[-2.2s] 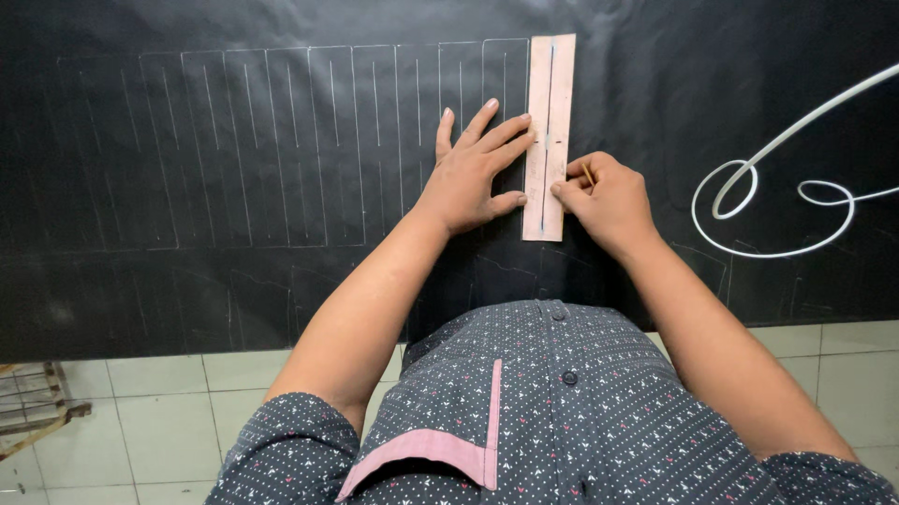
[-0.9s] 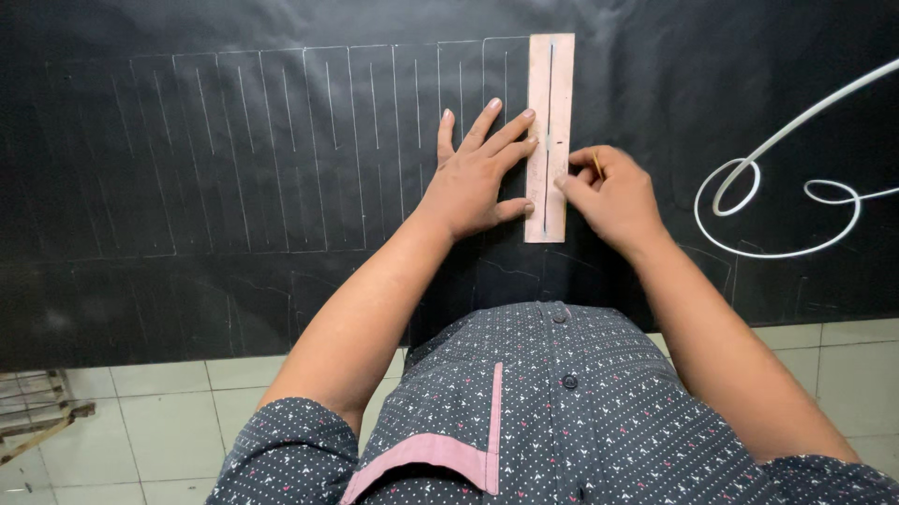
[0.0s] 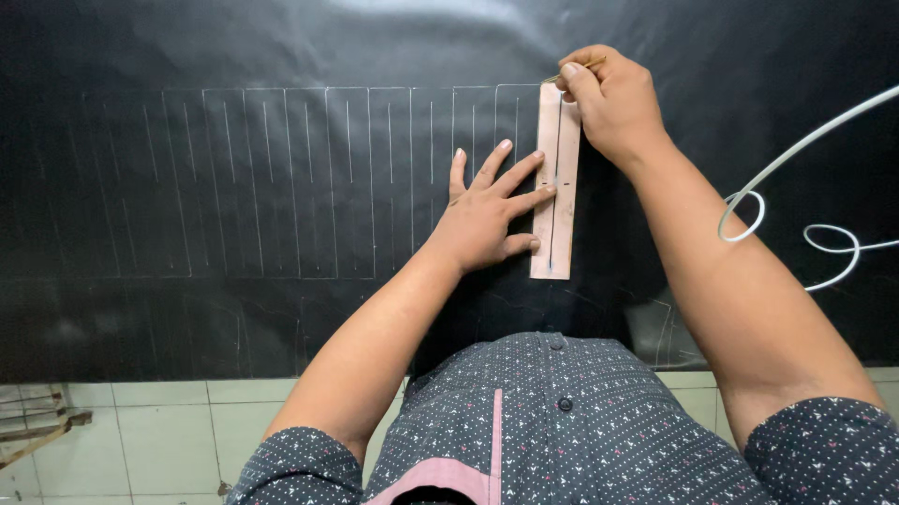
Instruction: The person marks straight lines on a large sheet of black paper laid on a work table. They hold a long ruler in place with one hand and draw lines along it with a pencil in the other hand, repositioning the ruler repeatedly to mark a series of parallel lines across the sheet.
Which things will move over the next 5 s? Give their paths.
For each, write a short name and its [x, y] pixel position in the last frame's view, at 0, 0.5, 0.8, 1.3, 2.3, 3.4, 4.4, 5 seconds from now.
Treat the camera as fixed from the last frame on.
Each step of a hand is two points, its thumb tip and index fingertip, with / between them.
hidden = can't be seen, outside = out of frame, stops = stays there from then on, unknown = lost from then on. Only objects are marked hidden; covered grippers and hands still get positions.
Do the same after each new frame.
pink slotted ruler template: [556, 181] [556, 181] [556, 181] [557, 178] [557, 179] [555, 181] [591, 175] [591, 176]
thin yellow marking pencil: [573, 72] [601, 75] [595, 158] [588, 284] [566, 272] [578, 101] [634, 224] [626, 232]
left hand: [532, 251]/[552, 192] [533, 251]/[554, 192] [534, 249]/[555, 190] [535, 248]/[554, 190] [533, 249]/[544, 196] [532, 249]/[541, 196] [560, 251]/[578, 168] [561, 250]/[578, 173]
right hand: [565, 57]/[557, 58] [594, 68]/[597, 70] [583, 121]/[590, 119] [580, 286]/[582, 280] [564, 276]/[564, 267] [567, 104]/[571, 96] [612, 244]/[622, 203] [604, 257]/[611, 209]

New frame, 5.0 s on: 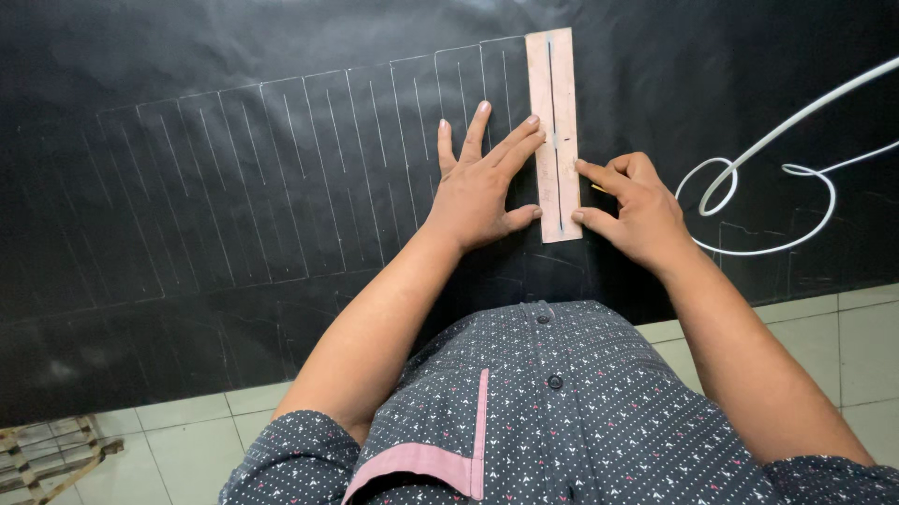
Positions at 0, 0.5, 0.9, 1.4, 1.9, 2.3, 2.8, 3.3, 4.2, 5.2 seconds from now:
thin yellow marking pencil: [598, 188] [600, 188] [600, 190] [614, 92] [566, 18] [584, 19] [575, 18] [576, 107] [579, 253] [587, 93]
left hand: [534, 217]/[540, 134] [535, 221]/[543, 142] [536, 221]/[543, 141] [536, 223]/[549, 156] [537, 228]/[551, 158] [536, 227]/[552, 157] [536, 208]/[569, 155] [536, 204]/[566, 158] [530, 214]/[564, 153] [532, 221]/[542, 154]
right hand: [580, 217]/[581, 167] [580, 219]/[582, 167] [581, 218]/[582, 166] [629, 80]/[619, 82] [565, 0]/[555, 8] [578, 10]/[576, 18] [567, 16]/[571, 20] [587, 104]/[593, 102] [576, 258]/[573, 249] [572, 93]/[576, 93]

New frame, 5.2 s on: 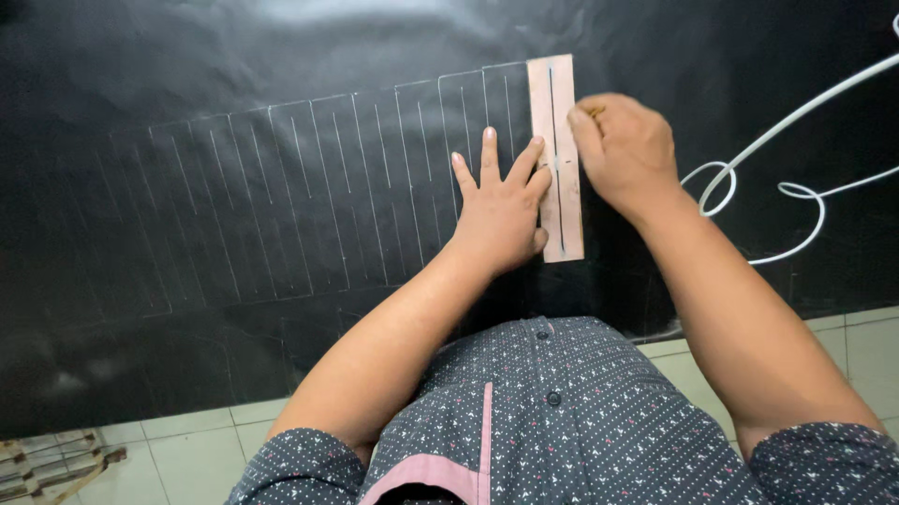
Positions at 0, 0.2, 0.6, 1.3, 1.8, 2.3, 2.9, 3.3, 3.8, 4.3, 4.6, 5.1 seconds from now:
pink slotted ruler template: [556, 159] [557, 160] [557, 158] [591, 147] stops
thin yellow marking pencil: [590, 114] [582, 76] [574, 137] [632, 192] [638, 196] [632, 204] [630, 207] [625, 206] [650, 51] [599, 35] [631, 36] [633, 242]
left hand: [536, 237]/[545, 172] [536, 238]/[545, 174] [536, 236]/[545, 173] [572, 230]/[573, 152] [580, 226]/[581, 154] [572, 226]/[577, 153] [574, 233]/[579, 157] [576, 234]/[578, 157] [590, 180]/[592, 135] [589, 174]/[590, 145] [580, 205]/[597, 148] [574, 233]/[597, 155]
right hand: [575, 114]/[579, 113] [574, 77]/[575, 70] [563, 141]/[570, 139] [620, 209]/[619, 180] [620, 223]/[622, 173] [608, 242]/[615, 177] [603, 247]/[618, 180] [607, 245]/[615, 182] [647, 42]/[638, 44] [596, 18]/[590, 28] [628, 30]/[627, 34] [635, 251]/[635, 240]

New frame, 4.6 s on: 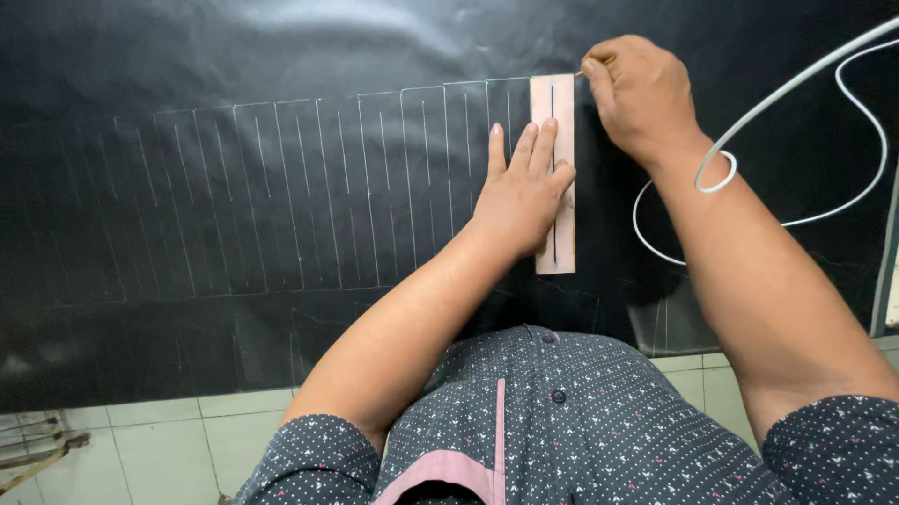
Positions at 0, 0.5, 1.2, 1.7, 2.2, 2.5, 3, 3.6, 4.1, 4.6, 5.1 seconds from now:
thin yellow marking pencil: [590, 67] [583, 264] [574, 292] [572, 265] [584, 110] [575, 98] [561, 171] [628, 326] [884, 154] [788, 179] [707, 199]
looped white cable: [721, 151] [721, 151] [721, 151] [721, 151] [721, 151] [721, 151] [721, 151] [721, 151] outside hidden hidden
left hand: [540, 223]/[558, 169] [532, 250]/[557, 176] [532, 253]/[556, 162] [532, 252]/[542, 164] [530, 253]/[538, 172] [532, 254]/[538, 171] [532, 249]/[538, 168] [537, 231]/[547, 150] [518, 231]/[510, 191] [500, 236]/[493, 199] [506, 236]/[497, 199]
right hand: [587, 61]/[587, 65] [583, 272]/[585, 262] [562, 297]/[556, 282] [569, 266]/[569, 257] [574, 113]/[573, 103] [563, 95]/[564, 85] [555, 169]/[563, 169] [615, 324]/[603, 287] [850, 168]/outside outside [697, 312]/[685, 315]

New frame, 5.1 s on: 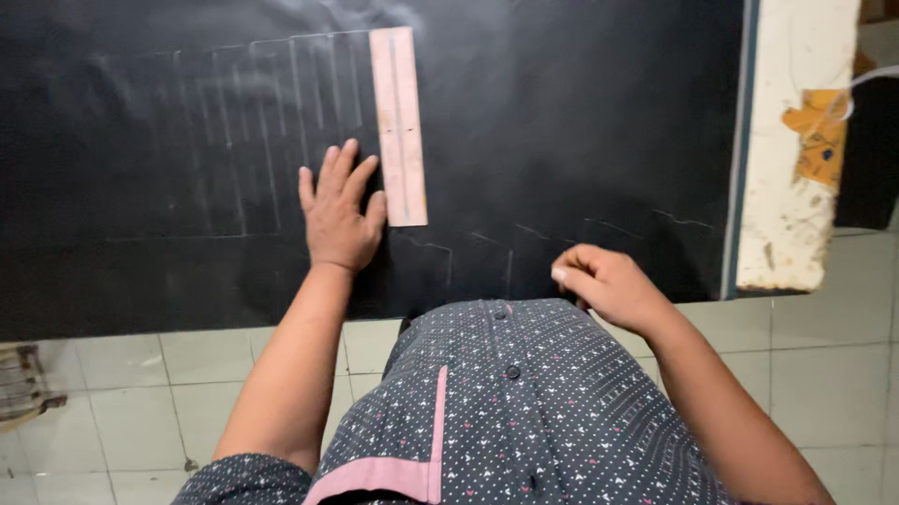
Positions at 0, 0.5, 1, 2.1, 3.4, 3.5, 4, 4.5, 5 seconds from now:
pink slotted ruler template: [400, 128] [445, 122] stops
thin yellow marking pencil: [559, 158] [502, 178] [494, 188] [490, 192] [452, 11] [450, 13] [479, 16] [487, 127] [494, 228]
left hand: [382, 196]/[372, 159] [436, 197]/[430, 121] [436, 199]/[437, 133] [441, 205]/[439, 129] [441, 212]/[452, 144] stops
right hand: [557, 271]/[554, 276] [490, 203]/[492, 163] [480, 220]/[483, 169] [481, 221]/[479, 170] outside/[440, 6] [436, 1]/[437, 11] [470, 14]/[475, 18] [473, 110]/[480, 109] [484, 228]/[486, 226]

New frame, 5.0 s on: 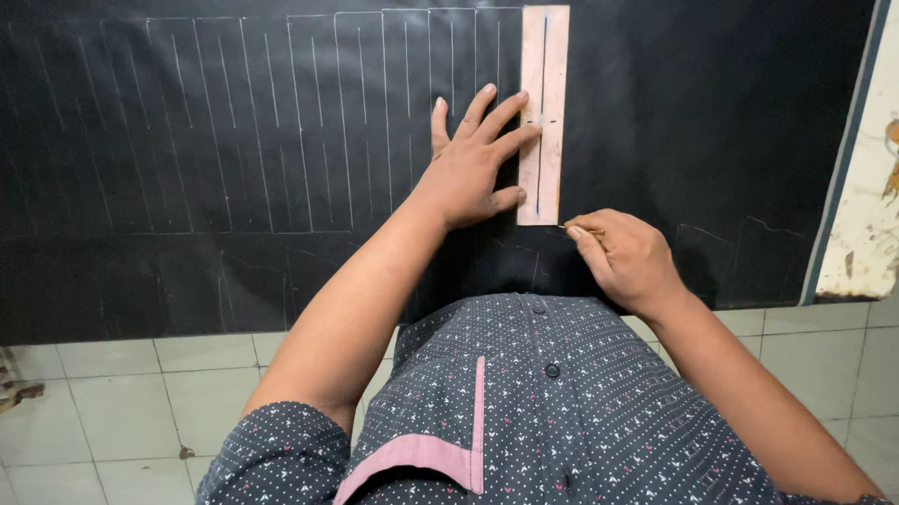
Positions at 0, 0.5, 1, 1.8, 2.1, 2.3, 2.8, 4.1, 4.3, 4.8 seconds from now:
pink slotted ruler template: [542, 118] [541, 118] [541, 119] [539, 121] [540, 118] [540, 117] [586, 114] [583, 120] stops
thin yellow marking pencil: [583, 230] [562, 215] [560, 152] [623, 134] [646, 128] [613, 178] [619, 196] [615, 204] [613, 155] outside
left hand: [516, 202]/[535, 134] [515, 202]/[534, 134] [516, 202]/[527, 143] [516, 202]/[527, 143] [517, 199]/[525, 125] [514, 202]/[525, 122] [556, 202]/[570, 117] [550, 210]/[565, 121] [550, 210]/[563, 124] [551, 213]/[575, 137]
right hand: [573, 230]/[572, 227] [553, 221]/[552, 215] [548, 155]/[552, 152] [547, 112]/[551, 111] [622, 128]/[606, 132] [609, 184]/[598, 164] [599, 221]/[604, 168] [595, 228]/[599, 176] [628, 158]/[619, 145] outside

